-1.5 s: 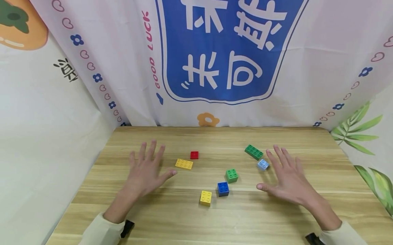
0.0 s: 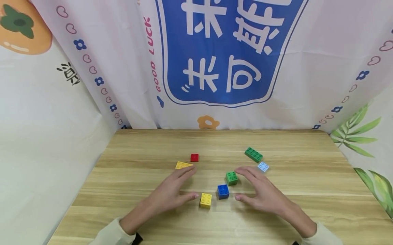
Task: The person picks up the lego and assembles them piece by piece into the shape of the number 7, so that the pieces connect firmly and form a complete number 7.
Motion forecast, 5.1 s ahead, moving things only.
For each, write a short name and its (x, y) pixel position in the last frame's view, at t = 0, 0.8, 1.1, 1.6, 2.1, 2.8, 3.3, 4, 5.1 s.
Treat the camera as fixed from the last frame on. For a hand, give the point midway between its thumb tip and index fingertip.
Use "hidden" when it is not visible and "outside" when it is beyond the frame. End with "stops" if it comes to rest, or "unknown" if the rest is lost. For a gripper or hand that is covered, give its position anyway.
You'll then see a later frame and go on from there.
yellow square brick: (206, 200) (206, 200) (206, 200) (207, 200) (211, 196) (217, 191) stops
dark blue square brick: (223, 191) (223, 191) (223, 191) (223, 192) (226, 190) (230, 180) (224, 178) (220, 181) (220, 182)
left hand: (193, 181) (199, 195) (199, 199) (200, 200) (204, 197) (211, 191) (211, 191) stops
right hand: (229, 183) (220, 189) (218, 190) (218, 190) (220, 189) (224, 180) (218, 178) (214, 182) (214, 182)

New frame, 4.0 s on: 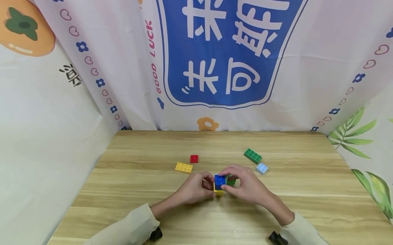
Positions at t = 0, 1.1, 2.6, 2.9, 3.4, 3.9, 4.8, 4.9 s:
right hand: (214, 182) (214, 183) (214, 184) (214, 183) (214, 183) (214, 183) (228, 172) (227, 172)

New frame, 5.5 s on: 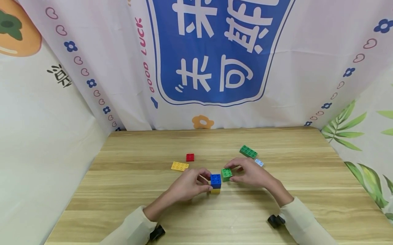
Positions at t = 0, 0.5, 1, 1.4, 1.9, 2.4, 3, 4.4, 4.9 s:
light green square brick: (227, 174) (227, 174) (227, 168) (225, 167) (220, 169) (216, 172) (216, 174) (218, 175) (217, 172)
right hand: (222, 174) (222, 172) (222, 167) (220, 166) (214, 169) (212, 171) stops

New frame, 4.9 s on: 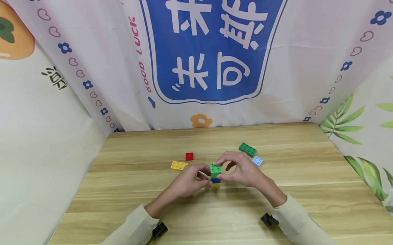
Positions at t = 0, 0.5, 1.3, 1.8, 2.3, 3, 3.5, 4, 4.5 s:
left hand: (207, 179) (207, 179) (207, 179) (207, 179) (206, 178) (180, 160) (172, 161) (172, 163) (172, 166)

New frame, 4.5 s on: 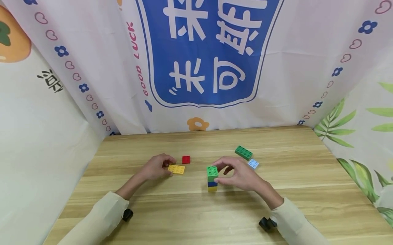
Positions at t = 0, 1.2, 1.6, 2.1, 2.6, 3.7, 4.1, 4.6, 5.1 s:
long yellow lego plate: (176, 169) (185, 159) (193, 160) (202, 164) (205, 166) stops
left hand: (169, 169) (177, 162) (184, 164) (194, 166) (197, 169) stops

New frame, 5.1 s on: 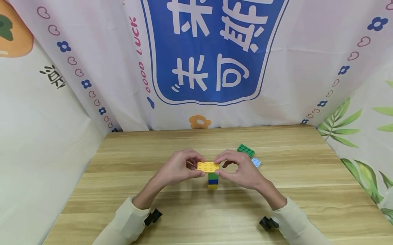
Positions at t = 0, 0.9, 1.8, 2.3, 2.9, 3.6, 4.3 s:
left hand: (200, 169) (200, 170) (201, 169) (200, 170) (196, 166) (183, 152) (183, 157)

